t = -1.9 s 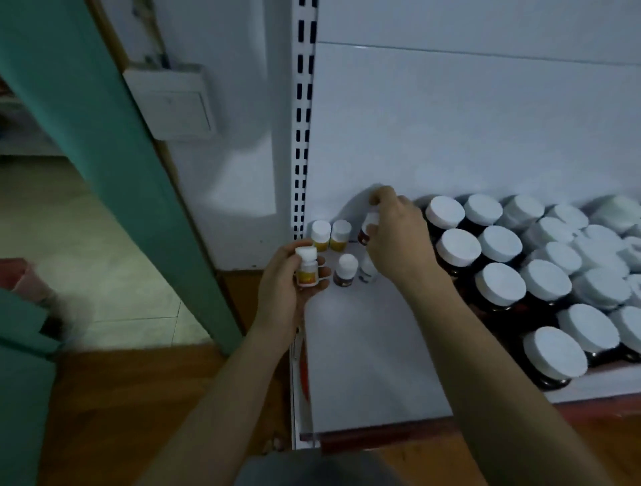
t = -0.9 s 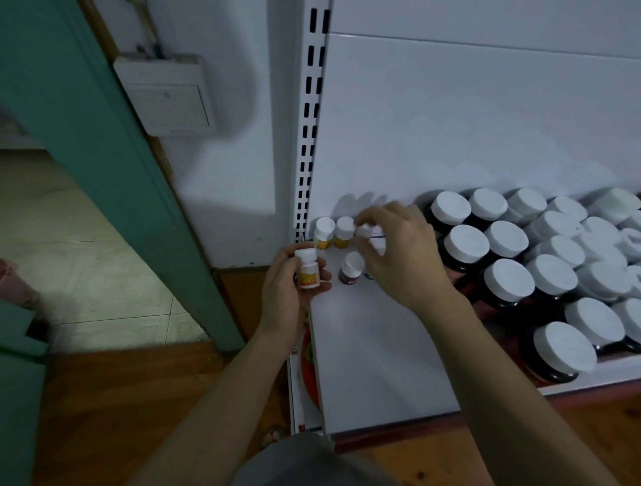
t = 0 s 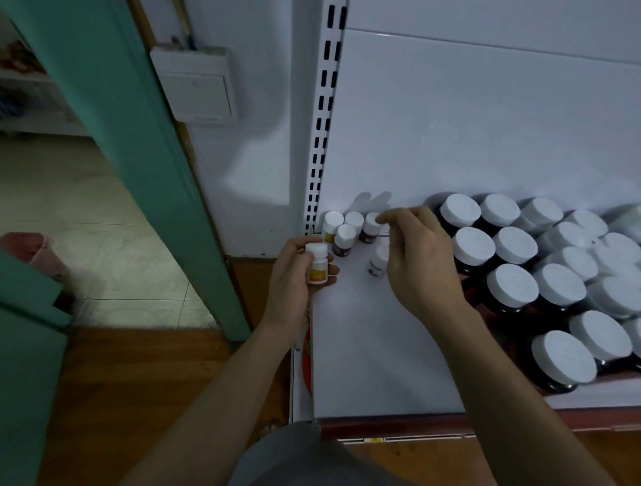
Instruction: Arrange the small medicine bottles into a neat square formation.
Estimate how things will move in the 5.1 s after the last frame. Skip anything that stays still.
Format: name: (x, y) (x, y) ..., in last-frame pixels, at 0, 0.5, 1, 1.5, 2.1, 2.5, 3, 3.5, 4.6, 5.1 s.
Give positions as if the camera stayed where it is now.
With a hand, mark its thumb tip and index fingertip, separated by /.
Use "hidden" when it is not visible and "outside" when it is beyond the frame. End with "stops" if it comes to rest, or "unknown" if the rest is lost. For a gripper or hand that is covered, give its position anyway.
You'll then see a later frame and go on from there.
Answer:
small white bottle with yellow label: (317, 264) (331, 272) (331, 263) (391, 252) (393, 226) (389, 229) (397, 231) (407, 234) hidden hidden
small white bottle with pale label: (379, 261) (378, 245) (365, 240) (365, 240) (365, 240) (365, 240) (365, 240) (365, 240) hidden hidden
large dark bottle with white and pink label: (454, 218) (454, 218) (454, 218) (454, 218) (454, 218) (454, 218) (454, 218) (471, 199) outside outside
large dark bottle with white and pink label: (468, 257) (468, 257) (468, 257) (468, 257) (468, 257) (468, 257) (447, 264) (580, 227) outside outside
left hand: (308, 254)/(323, 243) (330, 263)/(331, 251) (324, 258)/(326, 243) (347, 248)/(354, 244) (370, 245)/(338, 235) (369, 242)/(336, 236) (393, 209)/(408, 194) (469, 191)/(476, 156) outside unknown
right hand: (396, 230)/(384, 216) (381, 251)/(379, 227) (376, 237)/(377, 218) (388, 250)/(396, 231) (405, 229)/(401, 209) (400, 233)/(398, 217) (453, 250)/(473, 226) outside outside unknown

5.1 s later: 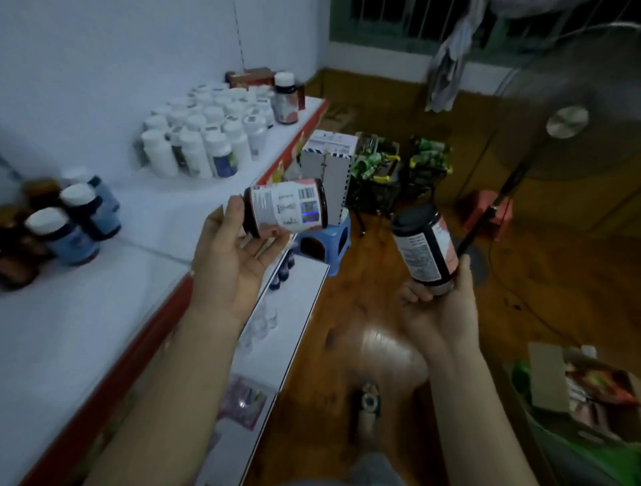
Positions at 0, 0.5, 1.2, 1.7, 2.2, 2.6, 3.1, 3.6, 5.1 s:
large dark bottle with white and pink label: (144, 233) (291, 43) (265, 11) (262, 51) (252, 48) (252, 48) hidden hidden hidden
large dark bottle with white and pink label: (331, 221) (361, 92) (301, 90) (301, 94) (301, 94) (301, 94) (301, 94) (301, 94) hidden
small white bottle with yellow label: hidden hidden hidden hidden hidden hidden (237, 63) (203, 87) hidden
small white bottle with yellow label: hidden hidden hidden hidden hidden hidden (222, 60) (192, 41) hidden

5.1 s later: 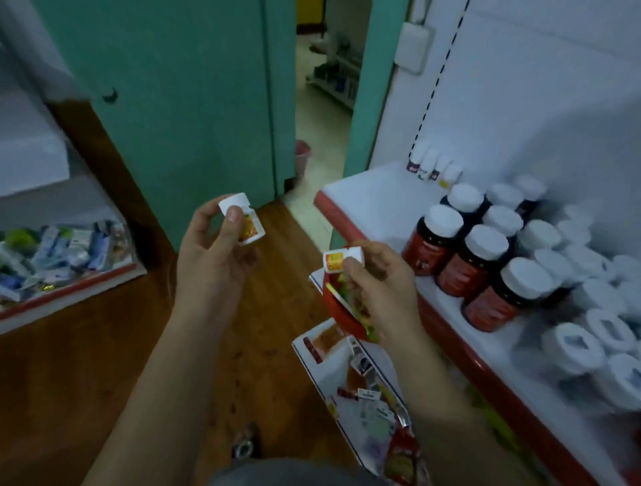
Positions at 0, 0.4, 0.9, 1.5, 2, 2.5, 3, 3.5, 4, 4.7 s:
small white bottle with yellow label: (242, 219) (314, 133) (390, 151) (395, 147) (396, 148) (410, 147) (464, 183) (463, 181) (460, 170) (460, 170)
small white bottle with yellow label: (343, 261) (370, 170) (437, 169) stops
large dark bottle with red Fe label: (431, 240) (431, 240) (431, 240) (431, 240) (431, 240) (431, 240) (431, 240) (431, 240) (431, 240) (455, 175)
large dark bottle with white and pink label: (526, 195) (526, 195) (526, 195) (526, 195) (526, 195) (526, 195) (526, 195) (526, 195) (494, 163) (563, 137)
left hand: (241, 211)/(240, 202) (313, 118)/(316, 122) (392, 149)/(396, 140) (397, 145)/(403, 139) (398, 145)/(405, 140) (401, 140)/(411, 136) (412, 169)/(418, 142) (416, 169)/(419, 146) (405, 151)/(411, 130) (441, 179)/(462, 157)
right hand: (347, 261)/(350, 244) (381, 168)/(380, 164) (443, 172)/(450, 160) (434, 172)/(445, 160) (427, 166)/(462, 160) (401, 151)/(420, 143) (456, 185)/(477, 176) (452, 185)/(475, 176) (472, 131)/(489, 118) (554, 106)/(604, 98)

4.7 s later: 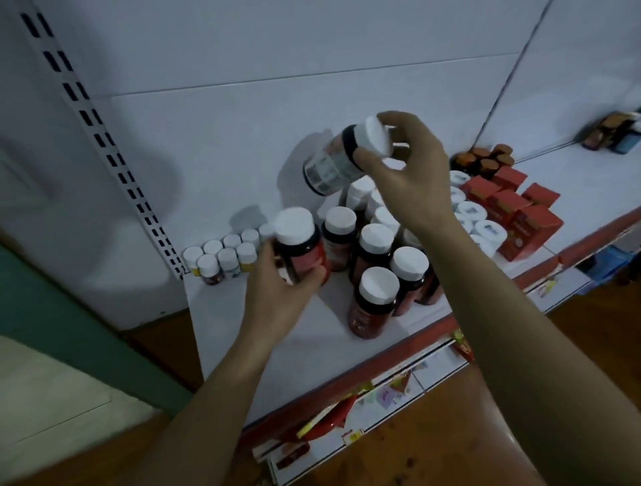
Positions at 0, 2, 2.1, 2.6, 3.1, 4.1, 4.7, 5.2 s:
large dark bottle with red Fe label: (301, 248) outside outside outside outside outside hidden hidden
large dark bottle with white and pink label: (346, 157) outside outside outside outside outside outside hidden
left hand: (324, 268)/(298, 234) outside outside outside outside outside outside outside
right hand: (362, 151)/(379, 123) outside outside outside outside outside outside outside

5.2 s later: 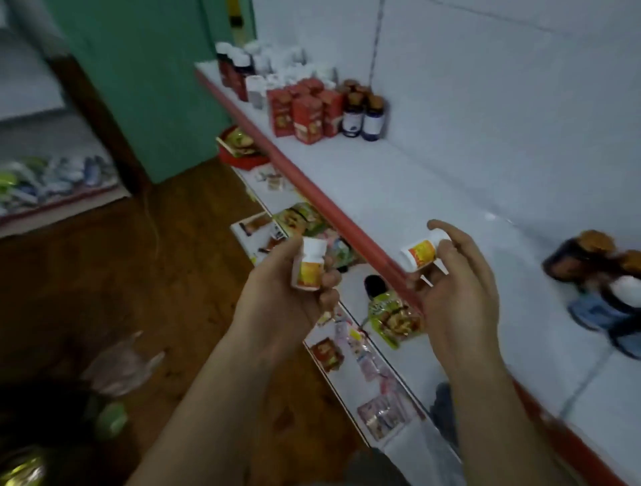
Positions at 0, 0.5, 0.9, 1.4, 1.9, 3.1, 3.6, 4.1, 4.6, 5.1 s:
small white bottle with yellow label: (311, 264) (99, 134) (99, 78) (163, 22) (214, 37) (227, 42) (218, 14) (253, 30) (251, 39) (252, 39)
small white bottle with yellow label: (424, 252) (201, 118) (161, 71) (200, 44) (240, 56) (262, 61) stops
left hand: (309, 237)/(328, 246) (88, 112)/(104, 112) (86, 60)/(95, 61) (155, 12)/(165, 17) (216, 39)/(220, 35) (232, 62)/(235, 50) (227, 33)/(236, 20) (246, 53)/(251, 40) stops
right hand: (437, 244)/(425, 228) (205, 113)/(195, 101) (163, 63)/(158, 57) (199, 36)/(202, 30) (239, 48)/(241, 45) (257, 56)/(260, 51) (229, 30)/(236, 24) (269, 47)/(276, 43) (271, 50)/(279, 45) (270, 52)/(275, 53)

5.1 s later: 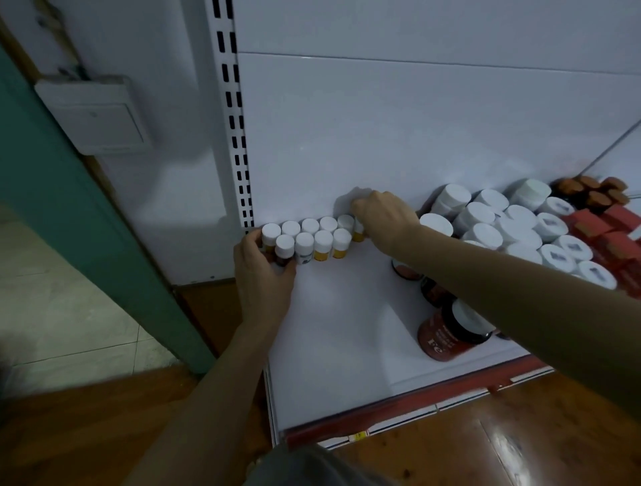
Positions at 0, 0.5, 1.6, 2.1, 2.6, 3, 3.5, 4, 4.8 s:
large dark bottle with red Fe label: (454, 330) (454, 330) outside outside outside outside outside outside outside
large dark bottle with white and pink label: (419, 251) (415, 252) outside outside outside outside outside outside outside
left hand: (298, 257)/(264, 232) (332, 278)/(320, 253) outside outside outside outside outside outside outside
right hand: (375, 220)/(364, 212) (409, 247)/(413, 222) outside outside outside outside outside outside outside

